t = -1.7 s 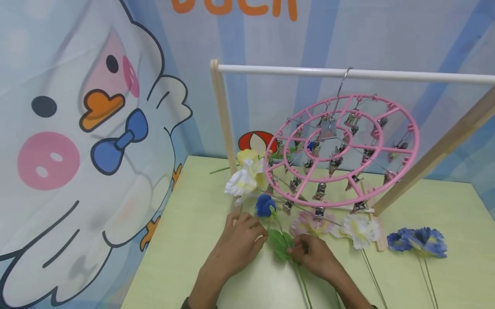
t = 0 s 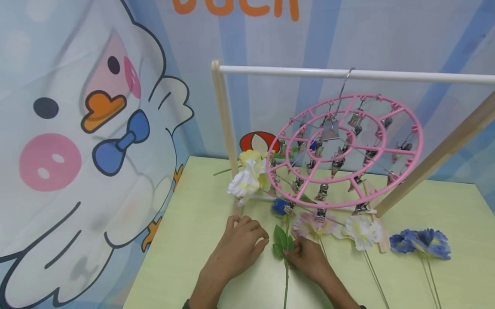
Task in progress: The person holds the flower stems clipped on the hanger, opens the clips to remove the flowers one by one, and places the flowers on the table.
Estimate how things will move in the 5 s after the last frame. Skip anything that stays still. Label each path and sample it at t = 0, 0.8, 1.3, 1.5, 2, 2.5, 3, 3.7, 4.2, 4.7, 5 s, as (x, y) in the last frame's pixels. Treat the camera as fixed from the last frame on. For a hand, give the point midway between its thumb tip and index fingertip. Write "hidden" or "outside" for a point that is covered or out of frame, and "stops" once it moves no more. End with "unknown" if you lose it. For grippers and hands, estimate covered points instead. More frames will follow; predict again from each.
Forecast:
white artificial iris: (246, 183) (246, 183) (246, 183) (246, 183) (246, 183) (246, 183) (246, 183) (246, 183) (246, 183) (258, 187) (260, 189)
left hand: (265, 235) (265, 235) (265, 234) (265, 231) (263, 218) (263, 209) (264, 200) (261, 187) (264, 188) (268, 193) (270, 195)
right hand: (284, 244) (290, 243) (291, 241) (287, 239) (274, 230) (266, 222) (256, 220) (264, 205) (273, 196) (276, 192) (278, 192)

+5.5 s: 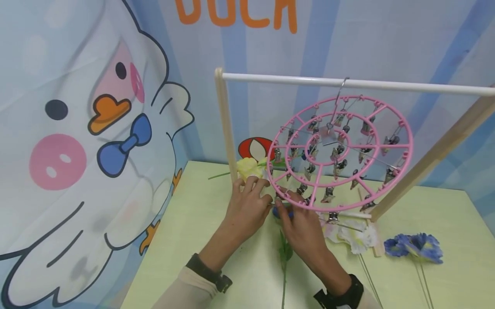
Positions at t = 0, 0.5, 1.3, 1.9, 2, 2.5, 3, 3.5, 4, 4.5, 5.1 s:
white artificial iris: (263, 187) (257, 181) (257, 183) (256, 180) (257, 181) (258, 184) (258, 190) (257, 195) (257, 200) (255, 203) (253, 205)
left hand: (268, 199) (268, 199) (268, 200) (266, 200) (265, 200) (262, 203) (258, 207) (255, 212) (255, 216) (253, 218) (252, 220)
right hand: (276, 193) (274, 193) (274, 194) (274, 195) (274, 195) (274, 194) (273, 201) (270, 215) (271, 229) (267, 235) (261, 241)

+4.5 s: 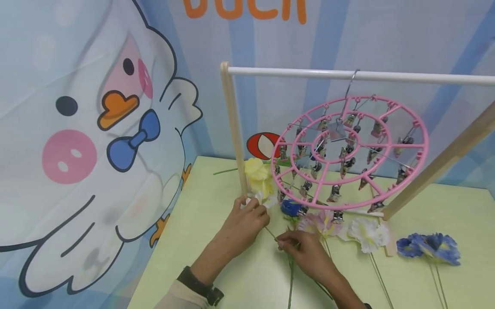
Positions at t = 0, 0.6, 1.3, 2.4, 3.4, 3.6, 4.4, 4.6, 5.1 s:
white artificial iris: (265, 201) (262, 203) (265, 208) (266, 209) (265, 207) (265, 207) (265, 210) stops
left hand: (261, 217) (260, 219) (263, 223) (264, 227) (264, 223) (264, 224) (264, 227) stops
right hand: (276, 234) (270, 240) (263, 242) (261, 243) (263, 239) stops

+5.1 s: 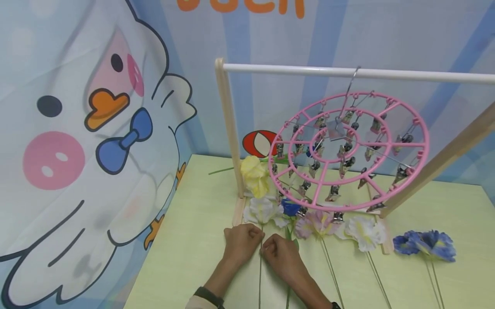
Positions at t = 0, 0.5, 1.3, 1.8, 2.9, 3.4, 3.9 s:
left hand: (261, 227) (260, 227) (259, 221) (259, 216) (259, 200) (258, 193) (256, 187)
right hand: (262, 242) (262, 241) (265, 237) (263, 231) (257, 216) (254, 209) (252, 201)

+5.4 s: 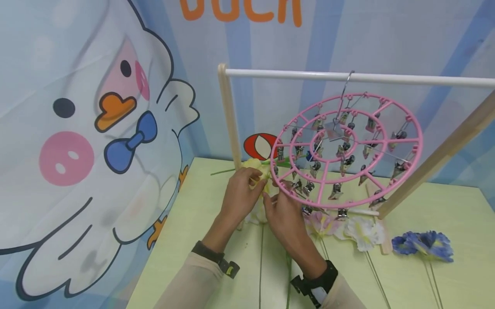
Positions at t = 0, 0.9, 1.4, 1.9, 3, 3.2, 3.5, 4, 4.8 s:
yellow artificial iris: (259, 172) (261, 172) (264, 174) (266, 182) (266, 204) (265, 207) (265, 213) (264, 224) (265, 232)
left hand: (262, 176) (265, 175) (268, 174) (268, 176) (267, 188) (267, 191) (267, 193) (266, 199) (268, 205)
right hand: (266, 184) (274, 175) (273, 171) (271, 170) (270, 180) (270, 182) (270, 183) (270, 189) (270, 195)

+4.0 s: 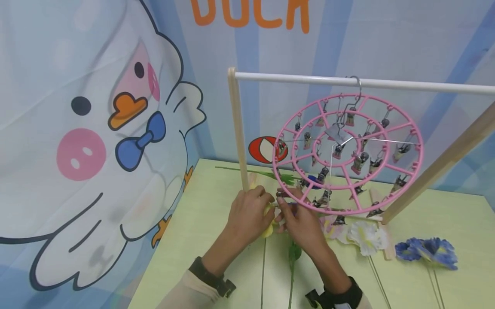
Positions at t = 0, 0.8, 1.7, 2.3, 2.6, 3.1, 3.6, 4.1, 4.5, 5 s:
yellow artificial iris: (268, 226) (269, 234) (268, 234) (261, 239) (254, 242) (246, 244) (239, 236) (240, 223) (236, 213) (240, 207)
left hand: (270, 201) (272, 207) (272, 211) (261, 218) (257, 219) (250, 221) (244, 222) stops
right hand: (275, 192) (275, 197) (275, 197) (275, 197) (275, 197) (277, 196) (274, 206) (267, 226) (261, 236) (250, 245)

